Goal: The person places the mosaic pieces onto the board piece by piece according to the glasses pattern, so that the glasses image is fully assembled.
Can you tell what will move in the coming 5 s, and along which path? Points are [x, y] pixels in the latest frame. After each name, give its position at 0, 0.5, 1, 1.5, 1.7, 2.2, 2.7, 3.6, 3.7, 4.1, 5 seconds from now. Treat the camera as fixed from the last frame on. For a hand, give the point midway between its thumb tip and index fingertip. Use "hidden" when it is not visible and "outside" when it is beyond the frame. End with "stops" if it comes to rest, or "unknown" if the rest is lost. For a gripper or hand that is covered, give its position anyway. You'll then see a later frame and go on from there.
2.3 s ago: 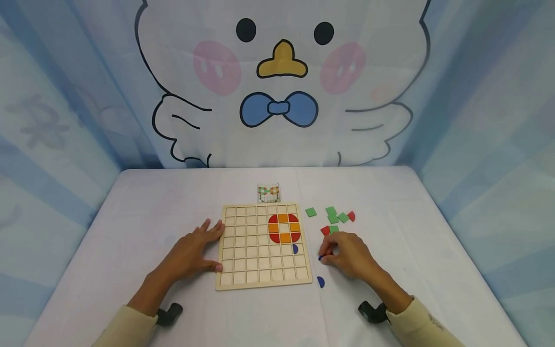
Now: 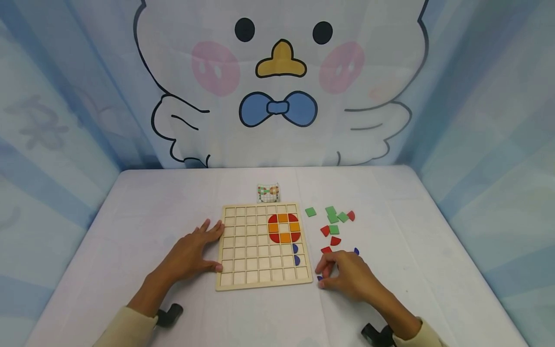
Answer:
blue semicircle tile: [320, 280] [320, 280] [294, 273] stops
green square tile: [310, 212] [310, 212] [310, 212] [310, 212] [310, 212] [310, 212] [310, 212] [301, 213] [296, 214] [272, 223] [262, 229]
right hand: [318, 278] [316, 279] [296, 271] [291, 273] [291, 273] [300, 245] [313, 213] [305, 211] [300, 212] [276, 220] [267, 225]

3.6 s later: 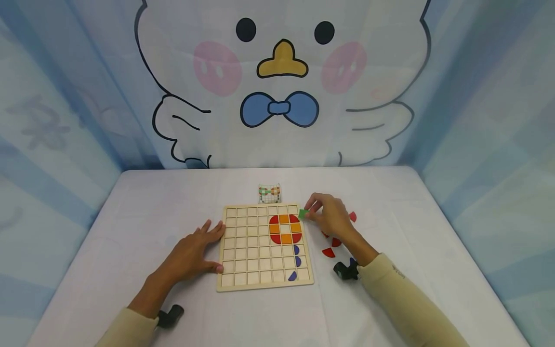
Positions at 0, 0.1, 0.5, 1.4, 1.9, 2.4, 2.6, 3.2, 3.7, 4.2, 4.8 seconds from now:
green square tile: [303, 214] [297, 215] [273, 224] [263, 230] stops
green square tile: [332, 211] [332, 211] [332, 211] [332, 211] [332, 211] [332, 211] [332, 211] [309, 211] [269, 224] [251, 228] [252, 231]
right hand: [306, 212] [301, 213] [277, 221] [268, 226] [304, 212] [333, 208] [333, 209] [313, 209] [273, 220] [254, 225] [255, 228]

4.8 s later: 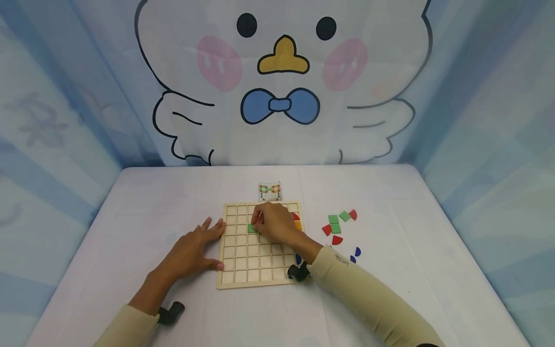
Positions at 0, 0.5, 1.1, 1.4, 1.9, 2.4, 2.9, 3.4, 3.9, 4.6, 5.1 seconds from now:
red quarter-circle tile: [327, 229] [327, 229] [327, 229] [326, 230] [317, 229] [301, 223] [268, 220] [252, 218] stops
right hand: [256, 225] [274, 218] [321, 223] [323, 226] [318, 230] [301, 222] [269, 219] [254, 217] [255, 217] [315, 213] [334, 215]

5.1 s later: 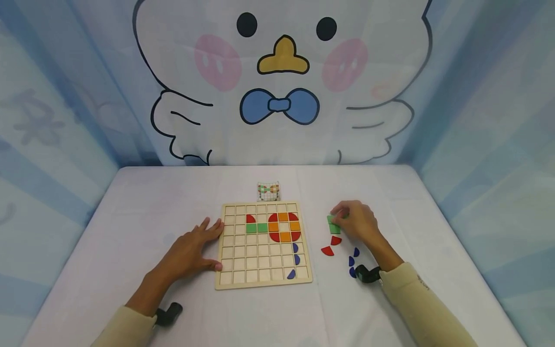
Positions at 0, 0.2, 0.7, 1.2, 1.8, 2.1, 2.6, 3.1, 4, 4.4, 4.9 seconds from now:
green square tile: [332, 220] [330, 221] [302, 216] [266, 215] [241, 218] stops
red quarter-circle tile: [352, 215] [352, 215] [352, 215] [352, 215] [352, 215] [352, 215] [352, 215] [352, 215] [353, 211] [353, 209] [324, 209]
right hand: [333, 216] [331, 218] [306, 213] [270, 212] [244, 215] [244, 216] [271, 214] [311, 213] [352, 210] [354, 209] [326, 208]

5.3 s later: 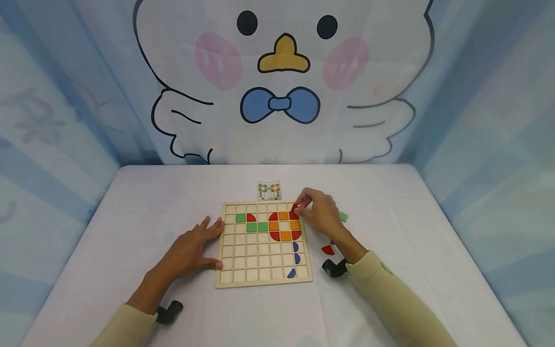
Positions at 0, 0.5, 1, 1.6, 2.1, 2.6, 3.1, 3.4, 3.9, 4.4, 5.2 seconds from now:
red quarter-circle tile: [295, 207] [265, 209] [241, 215] [230, 217] stops
green square tile: [335, 229] [335, 229] [335, 229] [335, 229] [335, 229] [335, 229] [334, 229] [334, 228] [334, 227] [333, 230] [299, 227]
right hand: [297, 206] [268, 208] [244, 214] [233, 215] [233, 214] [252, 215] [288, 215] [309, 217] [333, 224] [334, 228] [303, 224]

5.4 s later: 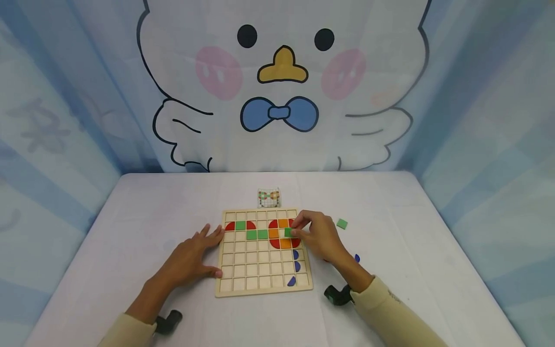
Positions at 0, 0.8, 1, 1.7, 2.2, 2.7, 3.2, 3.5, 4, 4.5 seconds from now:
green square tile: [289, 232] [250, 233] [242, 234] [229, 236] stops
right hand: [292, 229] [254, 231] [246, 232] [233, 232] [243, 232] [275, 226] [306, 226] [322, 231] [333, 241] [335, 247]

